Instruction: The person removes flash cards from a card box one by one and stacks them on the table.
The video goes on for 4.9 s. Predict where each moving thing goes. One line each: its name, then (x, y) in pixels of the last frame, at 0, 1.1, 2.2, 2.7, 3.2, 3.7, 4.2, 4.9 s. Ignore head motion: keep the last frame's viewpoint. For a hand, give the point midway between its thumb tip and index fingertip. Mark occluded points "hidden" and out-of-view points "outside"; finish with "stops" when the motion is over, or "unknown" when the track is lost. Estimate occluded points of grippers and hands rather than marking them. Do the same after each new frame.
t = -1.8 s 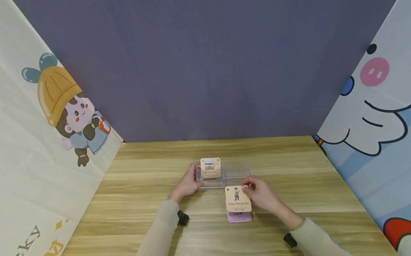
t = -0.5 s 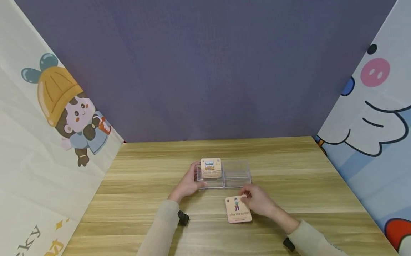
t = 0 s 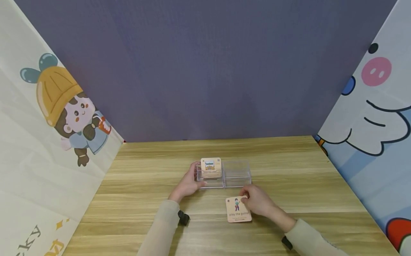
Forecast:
right hand: (244, 201) (245, 200) (237, 188) (235, 181) (232, 176) (230, 171) (227, 167) (223, 162)

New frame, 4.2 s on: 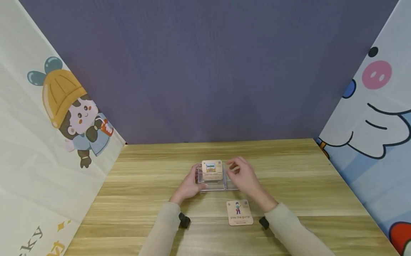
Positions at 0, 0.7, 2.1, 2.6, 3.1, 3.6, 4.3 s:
right hand: (228, 169) (224, 164) (220, 162) (219, 164) (220, 165) (220, 163) (220, 161)

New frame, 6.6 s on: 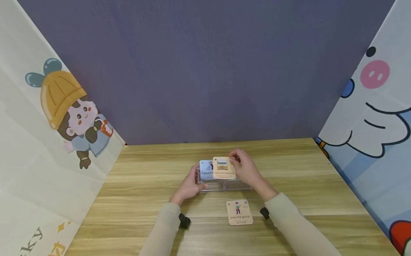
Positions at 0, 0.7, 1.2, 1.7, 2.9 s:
peach "clean the classroom" flash card: (224, 168) (229, 171) (232, 173) (234, 180) (238, 192)
right hand: (232, 159) (237, 162) (240, 165) (242, 171) (247, 182)

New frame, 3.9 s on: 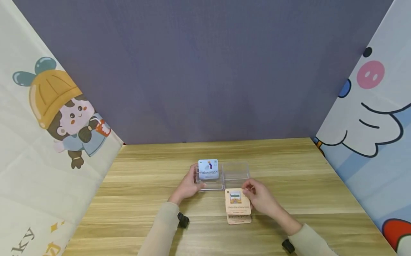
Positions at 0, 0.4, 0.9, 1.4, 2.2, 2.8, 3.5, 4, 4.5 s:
peach "clean the classroom" flash card: (238, 201) (233, 216) (230, 216) (230, 217) (230, 218) (232, 213) stops
right hand: (245, 193) (241, 204) (237, 205) (238, 207) (238, 208) (240, 202) (235, 190) (232, 185) (230, 179)

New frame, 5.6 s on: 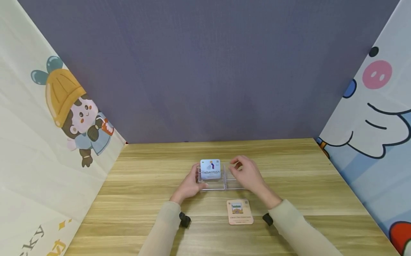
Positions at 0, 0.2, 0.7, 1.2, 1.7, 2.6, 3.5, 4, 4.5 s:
right hand: (232, 167) (231, 165) (229, 162) (227, 160) (226, 159) (221, 158) (219, 162) stops

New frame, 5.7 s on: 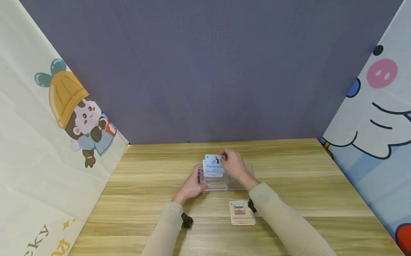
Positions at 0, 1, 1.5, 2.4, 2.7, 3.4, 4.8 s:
light blue "fisherman" flash card: (215, 164) (218, 162) (221, 163) (225, 164) (227, 165) (231, 173) (239, 188)
right hand: (222, 158) (224, 154) (228, 154) (234, 155) (236, 157) (241, 165) (248, 179)

